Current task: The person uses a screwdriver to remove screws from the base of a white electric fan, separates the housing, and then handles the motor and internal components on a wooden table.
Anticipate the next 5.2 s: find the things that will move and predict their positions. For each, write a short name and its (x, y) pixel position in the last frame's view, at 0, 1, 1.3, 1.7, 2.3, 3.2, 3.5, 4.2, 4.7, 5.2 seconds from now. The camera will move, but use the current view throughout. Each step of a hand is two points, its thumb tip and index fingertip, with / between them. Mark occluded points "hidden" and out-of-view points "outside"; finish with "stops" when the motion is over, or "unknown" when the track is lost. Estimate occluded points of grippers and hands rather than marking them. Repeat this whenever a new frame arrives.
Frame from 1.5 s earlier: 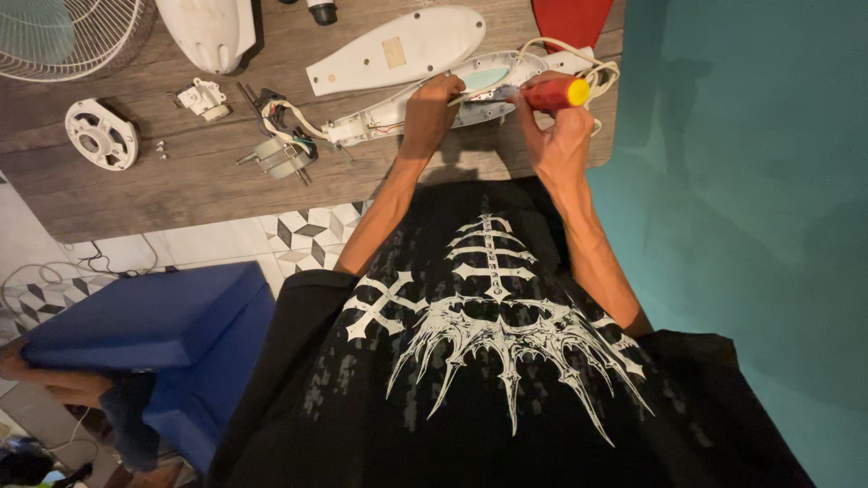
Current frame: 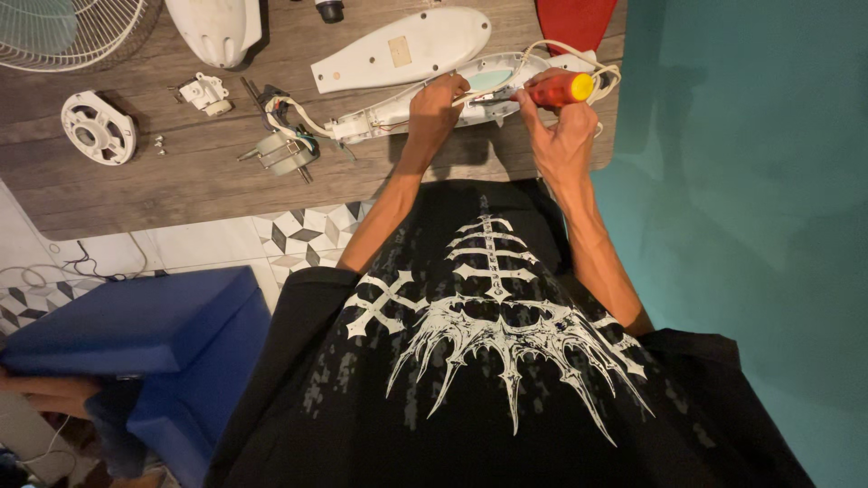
red screwdriver with yellow cap: (540, 92) (505, 97) (501, 107) (493, 103) (498, 98) (500, 99) (502, 92) stops
right hand: (520, 95)/(529, 91) (497, 109)/(519, 73) (487, 114)/(513, 82) (492, 120)/(506, 76) (507, 116)/(501, 79) (510, 121)/(505, 80) (512, 113)/(516, 65) (504, 105)/(516, 57) (516, 109)/(522, 58) (510, 106)/(515, 63)

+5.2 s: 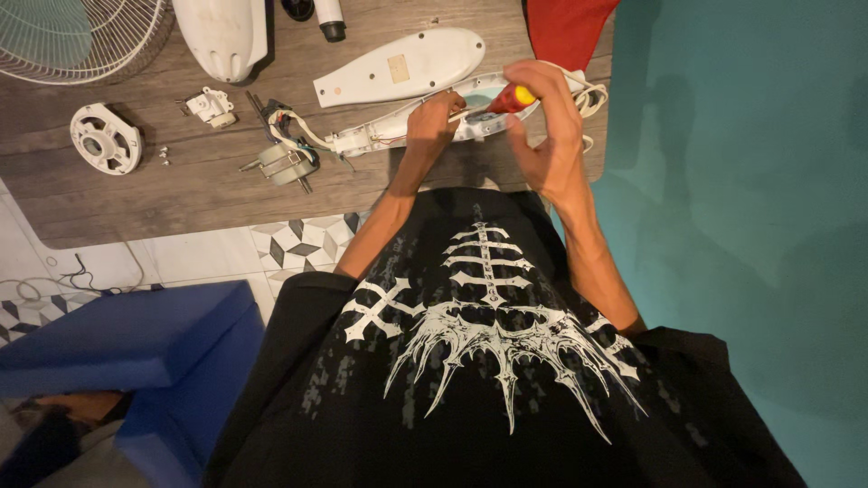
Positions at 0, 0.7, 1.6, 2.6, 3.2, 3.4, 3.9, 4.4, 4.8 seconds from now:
red screwdriver with yellow cap: (500, 104) (501, 104) (511, 104) (504, 108) (506, 98) (510, 95) (517, 93) (525, 98) (525, 100)
right hand: (505, 119)/(511, 78) (511, 118)/(512, 78) (525, 115)/(526, 70) (505, 117)/(519, 76) (515, 112)/(514, 77) (520, 106)/(522, 66) (535, 106)/(537, 59) (542, 104)/(545, 61) (541, 106)/(544, 65)

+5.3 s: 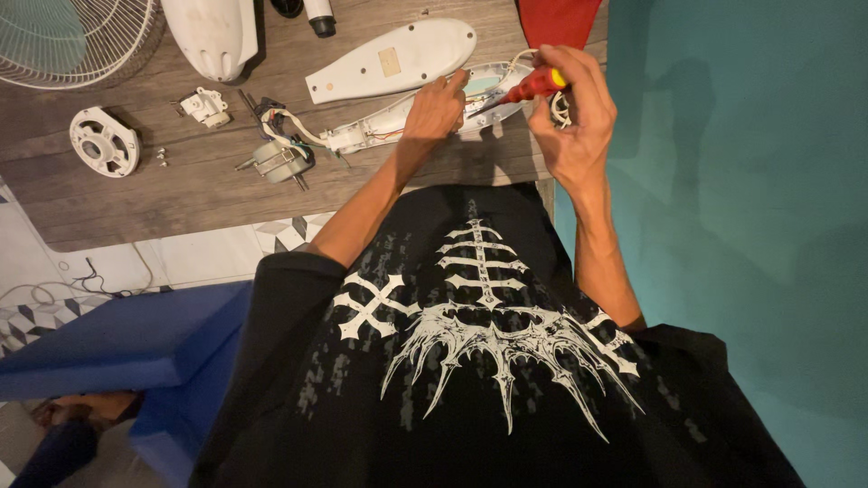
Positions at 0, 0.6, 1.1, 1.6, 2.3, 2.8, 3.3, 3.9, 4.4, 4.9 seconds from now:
right hand: (544, 98)/(545, 50) (552, 93)/(553, 44) (552, 96)/(555, 48) (556, 96)/(559, 48) (551, 94)/(557, 49) (554, 97)/(558, 50) (553, 99)/(558, 51) (531, 95)/(539, 52) (524, 105)/(526, 64) (528, 98)/(535, 58)

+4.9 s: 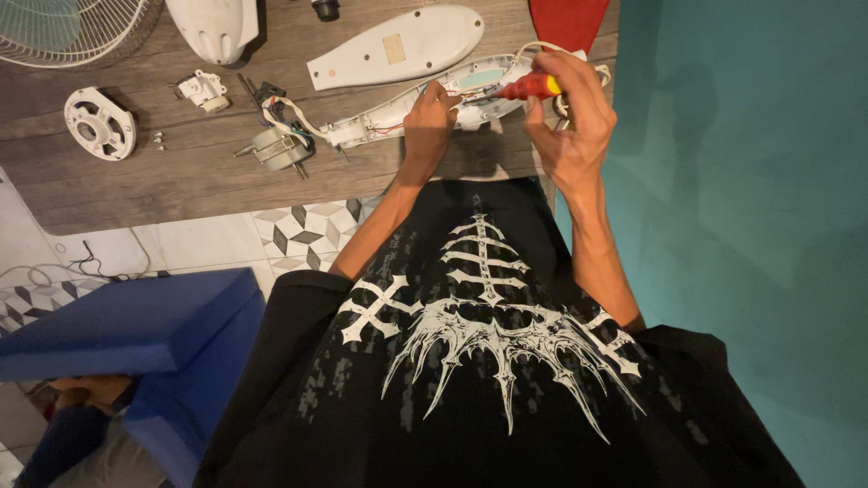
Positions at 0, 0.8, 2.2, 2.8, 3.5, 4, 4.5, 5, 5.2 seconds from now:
red screwdriver with yellow cap: (517, 91) (506, 91) (529, 98) (545, 98) (561, 86) (579, 81) (594, 81) stops
right hand: (536, 98)/(544, 57) (517, 111)/(514, 72) (552, 102)/(545, 61) (566, 96)/(566, 54) (585, 91)/(598, 40) (604, 88)/(622, 36) (617, 87)/(640, 33) stops

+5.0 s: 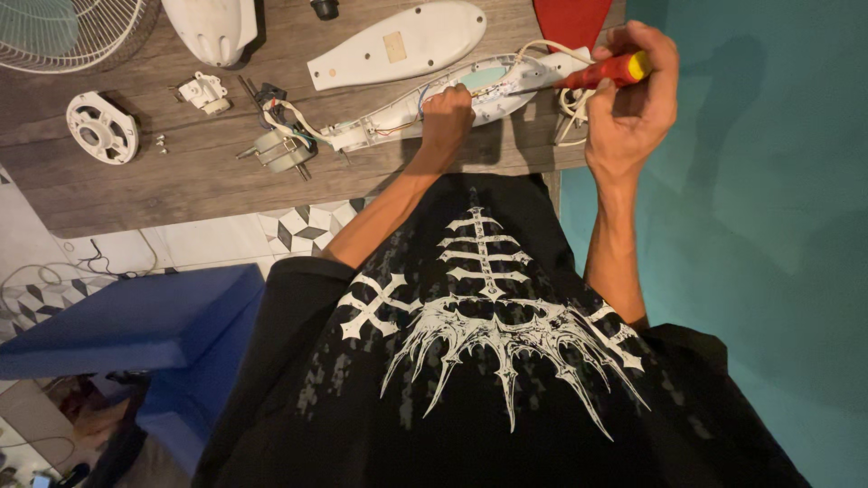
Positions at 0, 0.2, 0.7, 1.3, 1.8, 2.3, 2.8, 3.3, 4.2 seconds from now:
red screwdriver with yellow cap: (587, 77) (585, 81) (578, 84) (539, 83) (517, 86) (516, 85) (495, 84) stops
left hand: (462, 105)/(460, 102) (460, 101)/(461, 102) (462, 103)/(463, 103) (452, 97)/(451, 104) (450, 98)/(450, 96) stops
right hand: (607, 87)/(628, 35) (606, 86)/(629, 31) (601, 89)/(621, 39) (560, 84)/(575, 41) (536, 88)/(543, 46) (531, 85)/(538, 44) (501, 94)/(511, 57) (493, 88)/(515, 53) (497, 87)/(522, 60)

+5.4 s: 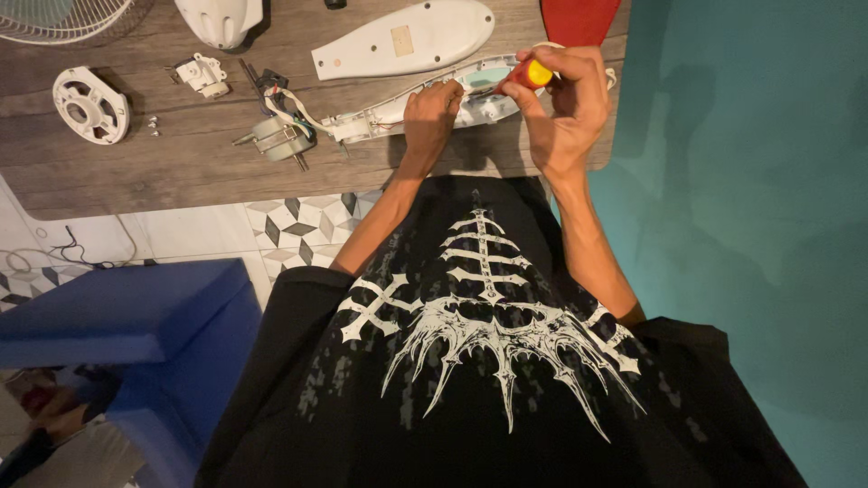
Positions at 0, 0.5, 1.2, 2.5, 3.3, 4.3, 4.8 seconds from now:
red screwdriver with yellow cap: (517, 79) (516, 83) (513, 84) (491, 94) (498, 90) (557, 84) (581, 81)
left hand: (461, 97)/(457, 96) (462, 96)/(456, 95) (461, 98)/(457, 97) (453, 97)/(451, 99) (449, 100)/(447, 98) (449, 100)/(445, 89) (465, 55)/(461, 52)
right hand: (506, 85)/(537, 59) (508, 88)/(538, 62) (508, 91)/(526, 60) (502, 112)/(509, 73) (513, 105)/(516, 59) (590, 98)/(619, 54) (616, 90)/(659, 52)

